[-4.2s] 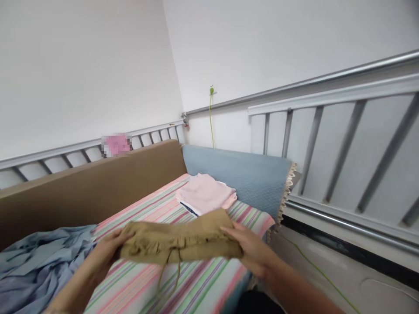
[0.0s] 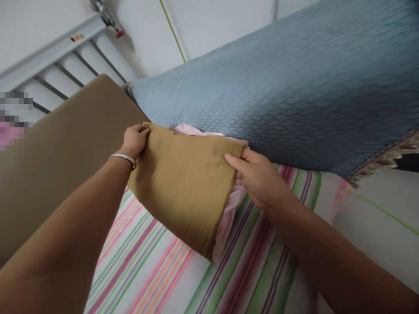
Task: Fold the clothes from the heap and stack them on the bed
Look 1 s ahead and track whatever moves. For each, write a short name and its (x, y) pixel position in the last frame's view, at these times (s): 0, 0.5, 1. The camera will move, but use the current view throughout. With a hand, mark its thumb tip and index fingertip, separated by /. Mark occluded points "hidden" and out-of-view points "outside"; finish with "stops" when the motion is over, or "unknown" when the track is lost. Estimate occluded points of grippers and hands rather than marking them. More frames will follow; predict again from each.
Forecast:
khaki folded drawstring shorts: (185, 186) (193, 180) (188, 182)
left hand: (149, 131)/(149, 132) (159, 136)/(157, 134) unknown
right hand: (224, 153)/(216, 148) (228, 152)/(223, 154) (184, 187)/(182, 166)

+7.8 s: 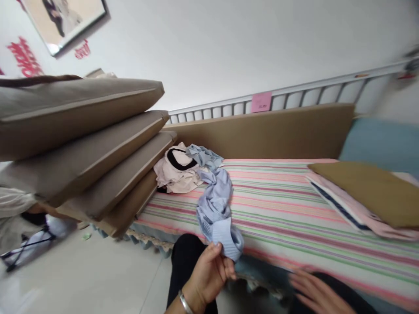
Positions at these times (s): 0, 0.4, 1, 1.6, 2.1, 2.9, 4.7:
blue striped long-sleeve shirt: (217, 209) (229, 228) (224, 234) (216, 216) (212, 214) (198, 232) (243, 215)
left hand: (220, 241)/(223, 249) (240, 267)/(260, 290) (207, 264)/(210, 252) (192, 223)/(197, 212) (189, 215)/(192, 206) (166, 260)/(165, 249) (236, 252)/(245, 242)

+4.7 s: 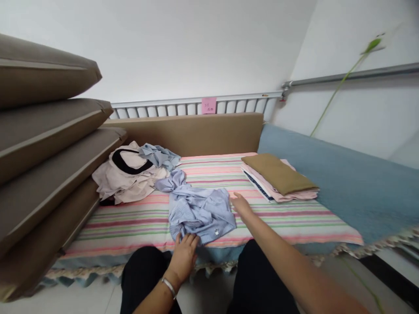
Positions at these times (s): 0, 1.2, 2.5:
blue striped long-sleeve shirt: (198, 212) (185, 188) (236, 173)
left hand: (194, 251)/(201, 238) (146, 181)/(148, 176) (202, 190)/(202, 195)
right hand: (228, 195)/(226, 190) (220, 164)/(216, 162) (256, 53)/(255, 64)

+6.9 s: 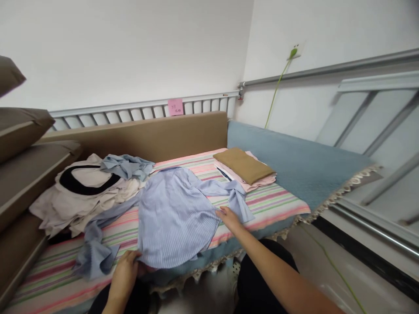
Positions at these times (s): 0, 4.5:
blue striped long-sleeve shirt: (174, 216) (171, 205)
right hand: (218, 213)/(218, 208) (166, 169)/(166, 168)

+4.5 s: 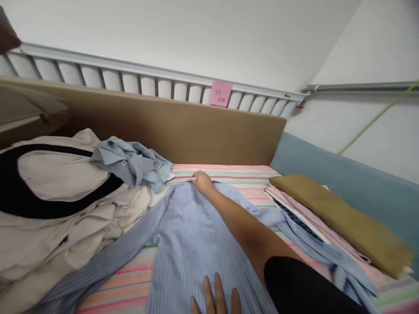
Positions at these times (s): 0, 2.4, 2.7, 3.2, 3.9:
blue striped long-sleeve shirt: (196, 249) (201, 263) (218, 302) outside outside
right hand: (194, 179)/(193, 177) (190, 209)/(190, 197) (210, 265)/(202, 244) outside outside

